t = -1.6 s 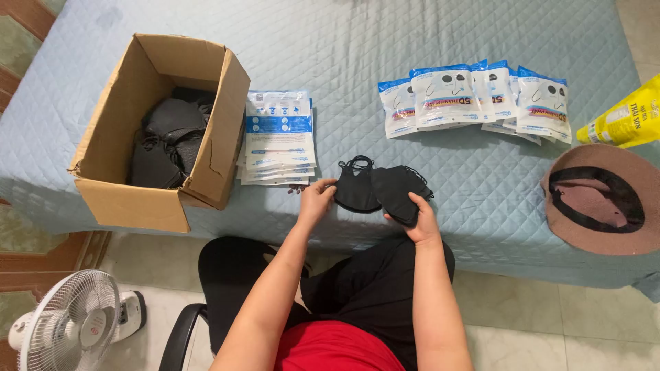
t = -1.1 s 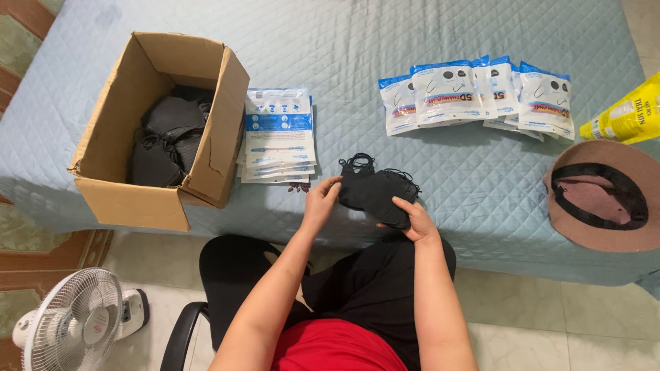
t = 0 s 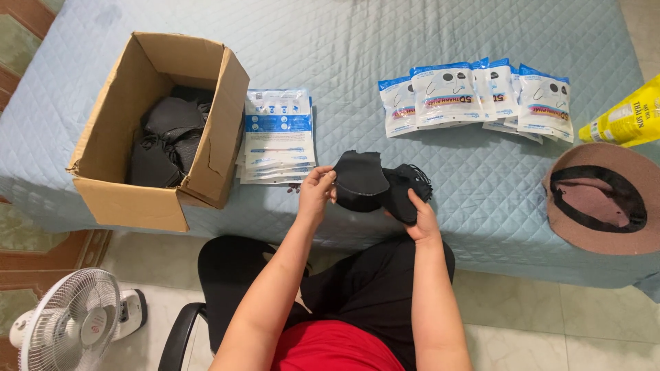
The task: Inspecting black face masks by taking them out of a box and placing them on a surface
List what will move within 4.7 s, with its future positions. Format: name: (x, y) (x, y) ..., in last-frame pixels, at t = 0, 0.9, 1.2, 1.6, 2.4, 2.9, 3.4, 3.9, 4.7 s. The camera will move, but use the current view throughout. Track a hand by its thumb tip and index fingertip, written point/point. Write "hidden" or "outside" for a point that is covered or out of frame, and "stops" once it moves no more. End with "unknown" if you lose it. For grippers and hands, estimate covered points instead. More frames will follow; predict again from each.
stack of black face masks: (406, 194) (394, 195) (392, 195) (389, 197) (398, 198) (416, 187) (400, 191) (393, 194) (392, 196)
black face mask: hidden hidden hidden hidden (380, 195) (362, 175) (355, 187) (354, 180) (354, 180)
left hand: (333, 173)/(333, 170) (332, 186)/(330, 177) (343, 190)/(344, 179) (359, 198)/(356, 183) (352, 195)/(354, 190) (335, 180)/(335, 176) (334, 190)/(336, 183) (334, 190)/(332, 183) (359, 196)/(354, 188)
right hand: (405, 190)/(401, 186) (401, 194)/(393, 188) (396, 197)/(392, 187) (391, 201)/(389, 189) (399, 192)/(396, 185) (425, 184)/(418, 185) (414, 187)/(404, 185) (401, 191)/(395, 185) (390, 197)/(388, 187)

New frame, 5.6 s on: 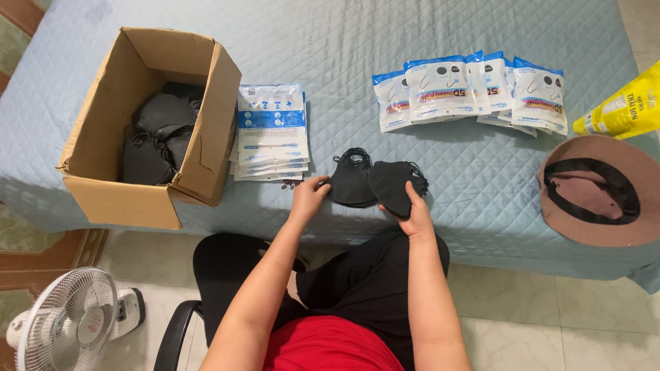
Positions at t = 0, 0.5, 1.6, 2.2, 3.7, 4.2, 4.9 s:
black face mask: (350, 182) (344, 158) stops
left hand: (329, 186)/(329, 178) (344, 207)/(338, 170) (401, 215)/(403, 208) outside (328, 194)/(335, 191) (340, 194)/(336, 190) (335, 203)/(337, 196)
right hand: (406, 178)/(395, 181) (394, 183)/(387, 183) (401, 183)/(394, 191) (404, 183)/(397, 179) (400, 179)/(386, 179) stops

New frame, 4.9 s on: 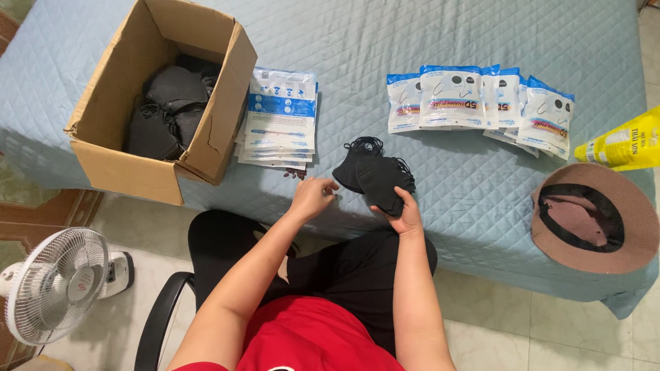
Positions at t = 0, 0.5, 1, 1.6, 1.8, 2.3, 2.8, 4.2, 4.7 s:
stack of black face masks: (385, 183) (386, 185) (391, 186) (413, 187) (397, 186) (386, 189) (382, 190) (409, 185) (392, 187)
black face mask: hidden hidden (382, 186) (361, 168) (358, 167) (357, 162) (357, 162) hidden hidden
black face mask: hidden hidden hidden hidden hidden hidden (380, 188) (363, 164) (361, 160)
left hand: (333, 197)/(336, 191) (360, 176)/(355, 161) (362, 176)/(365, 171) (340, 170)/(342, 162) (338, 169)/(340, 162) (335, 163)/(334, 155) (359, 176)/(357, 162) (339, 167)/(341, 158) (337, 164)/(335, 153)
right hand: (396, 186)/(388, 182) (389, 189)/(387, 180) (394, 188)/(391, 181) (412, 191)/(410, 185) (402, 192)/(398, 187) (388, 196)/(386, 190) (382, 198)/(383, 185) (415, 186)/(409, 184) (401, 186)/(394, 181)

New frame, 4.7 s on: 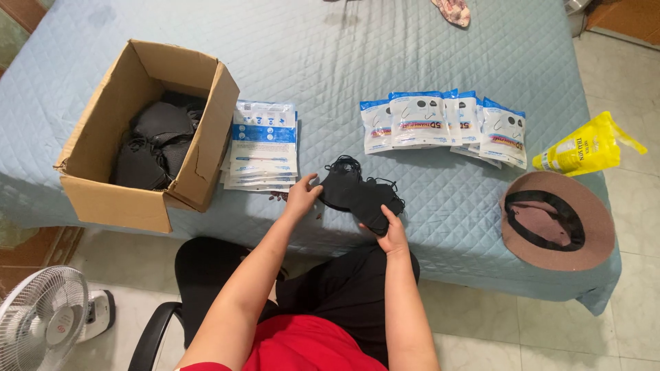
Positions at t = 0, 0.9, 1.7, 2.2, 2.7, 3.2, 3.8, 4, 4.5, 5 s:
black face mask: hidden (352, 200) (338, 185) stops
left hand: (320, 188)/(318, 177) (328, 190)/(330, 186) (303, 187)/(301, 188) (284, 200)/(283, 199) (282, 196)/(282, 196) (331, 201)/(332, 198) outside/(346, 362) (360, 365)/(376, 362) (344, 208)/(340, 196) (347, 207)/(346, 200)

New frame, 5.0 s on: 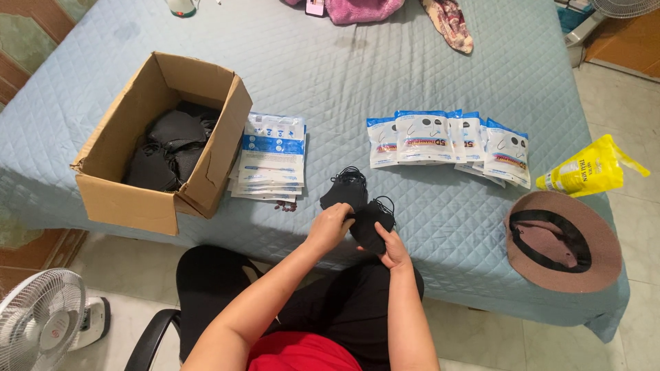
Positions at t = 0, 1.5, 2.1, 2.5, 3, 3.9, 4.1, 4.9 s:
stack of black face masks: (371, 226) (379, 218) (375, 220) (385, 226) (388, 216) (375, 217) (373, 218) (376, 223)
black face mask: (368, 224) (344, 200) (344, 192) hidden hidden hidden hidden hidden
black face mask: hidden hidden (371, 217) (364, 200) (347, 197) (351, 192) stops
left hand: (352, 220)/(351, 213) (325, 199)/(324, 187) (349, 213)/(352, 205) (342, 192)/(343, 188) (328, 198)/(329, 192) (345, 223)/(337, 182) (342, 224)/(338, 184) (360, 216)/(356, 192)
right hand: (375, 222)/(369, 218) (388, 214)/(378, 214) (379, 218)/(374, 218) (396, 212)/(381, 213) (404, 209)/(387, 208) (387, 209)/(369, 213) (384, 209)/(367, 214) (389, 216)/(373, 217)

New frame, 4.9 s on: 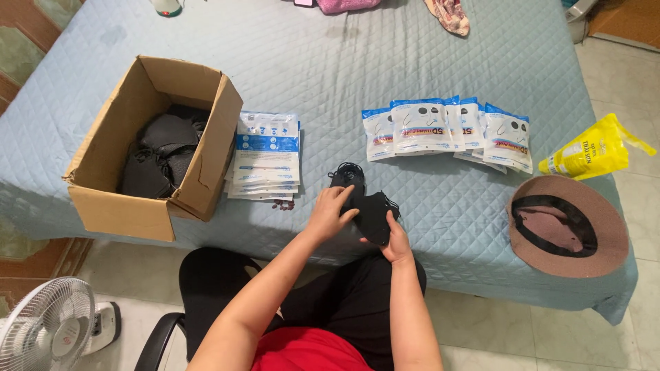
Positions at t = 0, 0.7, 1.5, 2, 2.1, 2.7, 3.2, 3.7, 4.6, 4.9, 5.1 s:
stack of black face masks: (374, 216) (374, 216) (387, 210) (369, 217) (370, 211) (372, 219) (377, 216) (396, 212) (376, 216) stops
black face mask: hidden (367, 214) (343, 195) (344, 186) (344, 186) (344, 186) (344, 186) hidden hidden hidden hidden
black face mask: hidden hidden hidden hidden hidden hidden (371, 215) (350, 184) (343, 187) stops
left hand: (358, 211)/(353, 186) (350, 207)/(351, 204) (324, 196)/(322, 185) (356, 212)/(353, 205) (354, 206)/(352, 199) (353, 213)/(349, 199) (348, 211)/(347, 209) (327, 186)/(329, 183) (355, 213)/(354, 199) stops
right hand: (388, 209)/(371, 211) (391, 206)/(372, 209) (401, 205)/(391, 204) (382, 214)/(375, 207) (402, 208)/(383, 205) (388, 212)/(374, 207) (389, 208)/(378, 206) (416, 206)/(400, 203) (384, 210)/(371, 214) stops

